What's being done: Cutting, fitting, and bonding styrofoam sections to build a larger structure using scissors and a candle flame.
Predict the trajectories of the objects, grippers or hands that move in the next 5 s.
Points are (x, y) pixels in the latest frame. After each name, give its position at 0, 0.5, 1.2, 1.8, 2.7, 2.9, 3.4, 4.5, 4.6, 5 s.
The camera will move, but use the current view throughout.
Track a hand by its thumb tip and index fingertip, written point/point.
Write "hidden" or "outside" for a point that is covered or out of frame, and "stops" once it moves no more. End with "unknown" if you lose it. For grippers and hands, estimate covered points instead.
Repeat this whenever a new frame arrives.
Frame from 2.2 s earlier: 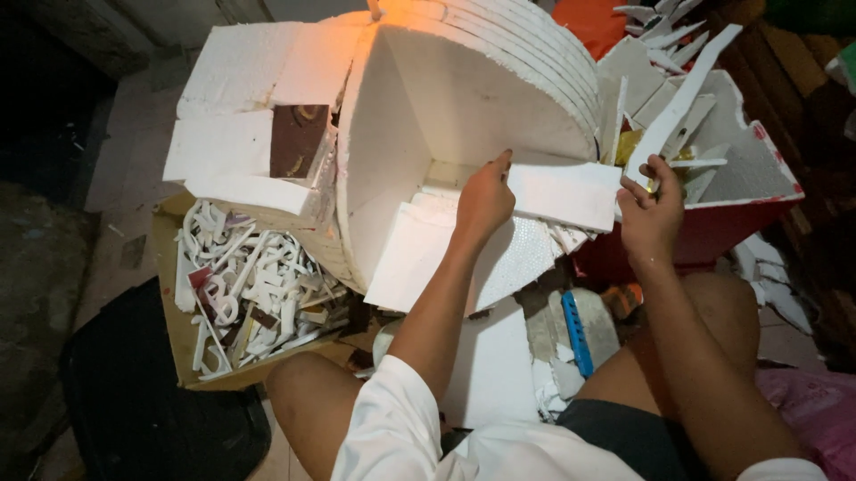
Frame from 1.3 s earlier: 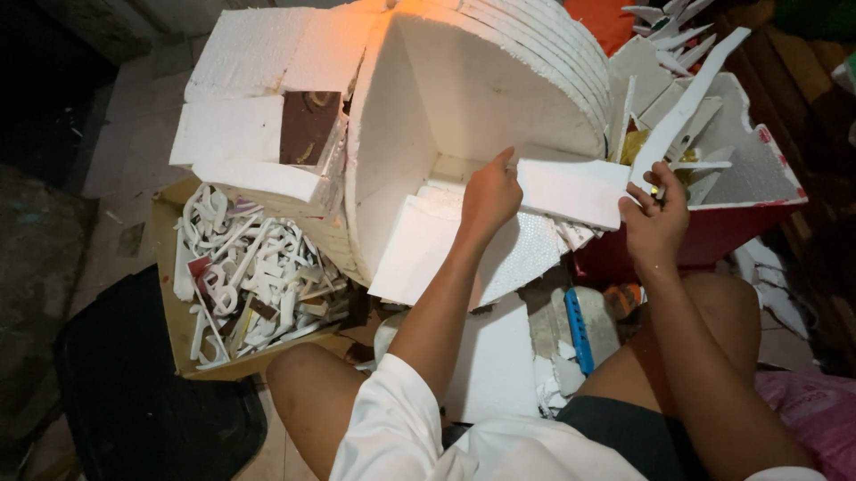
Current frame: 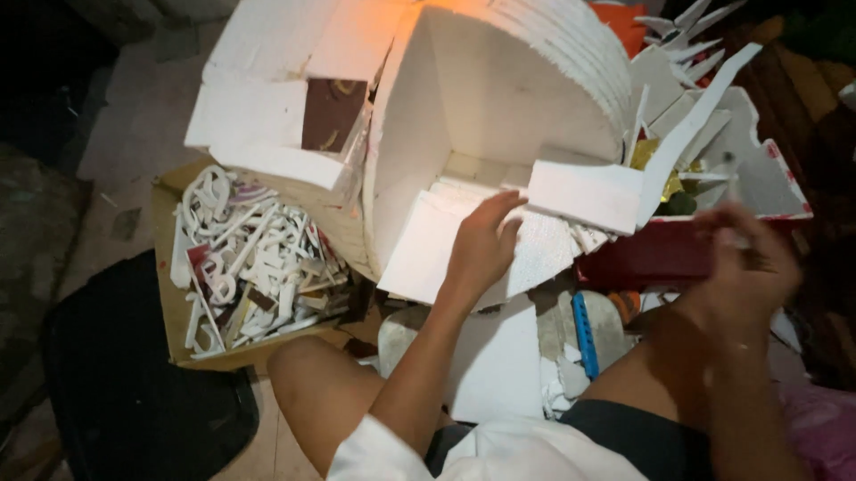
translucent glue stick: (732, 187) (718, 190) outside outside outside outside (500, 27) (570, 252) (566, 251) (557, 249)
left hand: (516, 226)/(522, 204) (463, 345)/(477, 335) (438, 350)/(461, 343) (434, 349)/(457, 340) (432, 349)/(457, 341) (434, 350)/(458, 341) (446, 357)/(469, 348) (522, 219)/(539, 188) (522, 219)/(539, 190) (524, 218)/(540, 194)
right hand: (721, 239)/(723, 206) (727, 233)/(732, 196) outside outside outside outside (552, 69)/(550, 36) (578, 269)/(585, 263) (575, 269)/(582, 263) (566, 264)/(574, 258)

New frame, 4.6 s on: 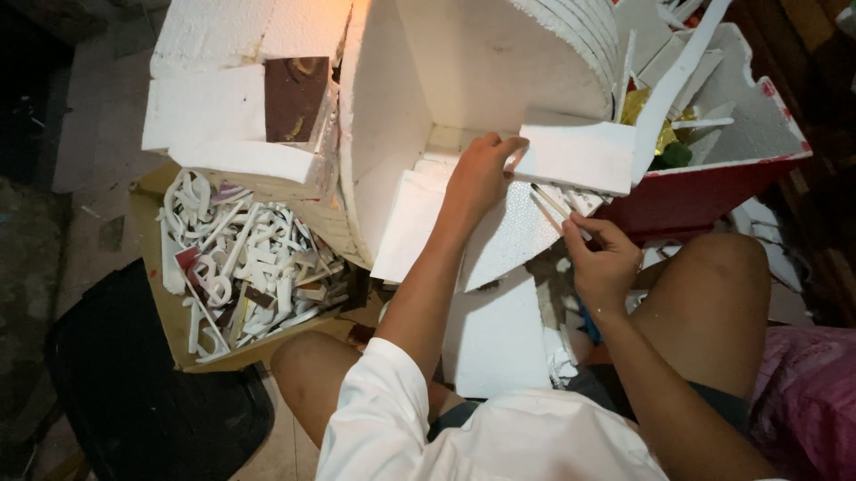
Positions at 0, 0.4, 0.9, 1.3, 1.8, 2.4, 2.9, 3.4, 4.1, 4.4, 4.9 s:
translucent glue stick: (556, 206) (546, 205) (547, 202) (543, 201) (535, 201) (525, 197) (554, 208) (769, 189) hidden hidden hidden
left hand: (509, 177)/(524, 144) (511, 175)/(525, 148) (512, 173)/(525, 146) (512, 175)/(525, 146) (510, 175)/(528, 152) (505, 170)/(529, 155) (505, 172)/(526, 164) (509, 177)/(520, 149) (513, 181)/(518, 155) (505, 178)/(517, 152) (523, 162)/(516, 160)
right hand: (566, 224)/(574, 216) (558, 220)/(565, 212) (555, 214)/(562, 208) (548, 214)/(557, 208) (538, 210)/(548, 218) (527, 204)/(537, 219) (561, 225)/(573, 232) (797, 226)/(786, 227) (816, 246)/(812, 232) (813, 251)/(806, 244) (813, 244)/(805, 249)

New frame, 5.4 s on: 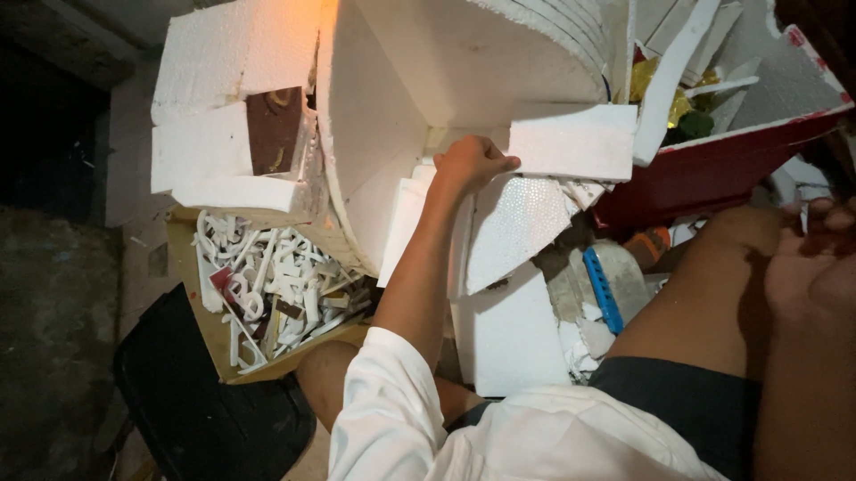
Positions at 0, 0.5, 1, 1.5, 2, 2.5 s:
right hand: outside/(846, 217) outside/(853, 212) outside/(855, 214) outside outside/(851, 199) outside/(845, 203)

